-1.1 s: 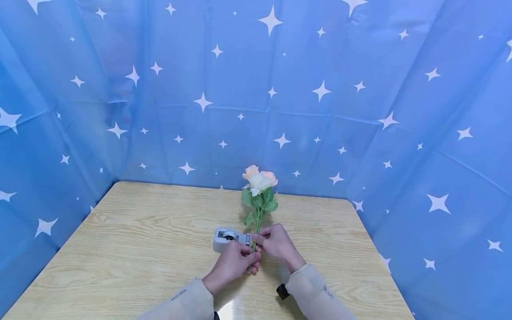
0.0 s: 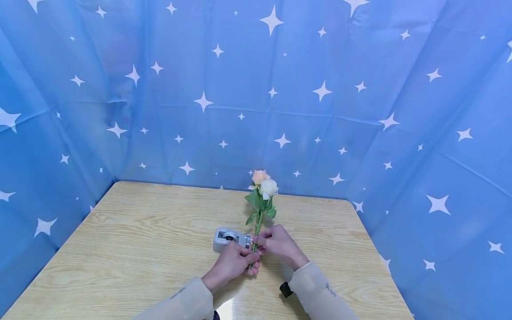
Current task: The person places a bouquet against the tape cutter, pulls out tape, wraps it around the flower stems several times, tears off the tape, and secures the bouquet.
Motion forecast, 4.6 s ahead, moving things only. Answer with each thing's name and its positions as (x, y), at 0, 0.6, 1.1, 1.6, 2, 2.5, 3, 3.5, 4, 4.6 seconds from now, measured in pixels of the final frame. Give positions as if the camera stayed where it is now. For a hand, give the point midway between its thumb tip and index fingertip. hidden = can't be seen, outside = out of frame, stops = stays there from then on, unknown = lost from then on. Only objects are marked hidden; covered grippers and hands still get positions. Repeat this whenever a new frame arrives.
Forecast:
bouquet of pink and white roses: (260, 208) (258, 209) (258, 210) (258, 210) (257, 209) (260, 211) (270, 205) (273, 197) (272, 193) (270, 186)
right hand: (260, 245) (258, 246) (259, 246) (259, 245) (259, 246) (262, 248) (266, 245) (266, 238) (264, 235) (262, 231)

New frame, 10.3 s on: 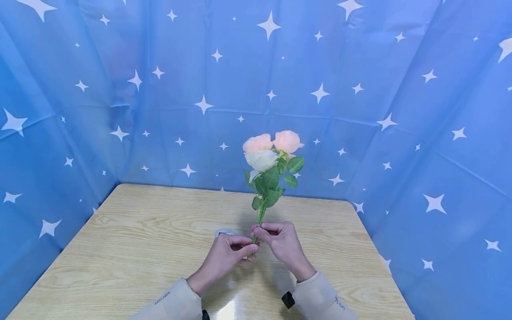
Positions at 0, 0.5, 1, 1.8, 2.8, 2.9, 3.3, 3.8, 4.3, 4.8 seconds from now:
bouquet of pink and white roses: (268, 184) (269, 184) (271, 184) (281, 190) (297, 198) (299, 199) (304, 202) (309, 208) (311, 213) (310, 219)
left hand: (264, 247) (264, 246) (261, 245) (250, 239) (230, 231) (227, 230) (215, 224) (203, 220) (196, 219) (191, 221)
right hand: (258, 231) (259, 231) (265, 230) (278, 233) (298, 240) (300, 240) (308, 244) (317, 250) (323, 254) (320, 254)

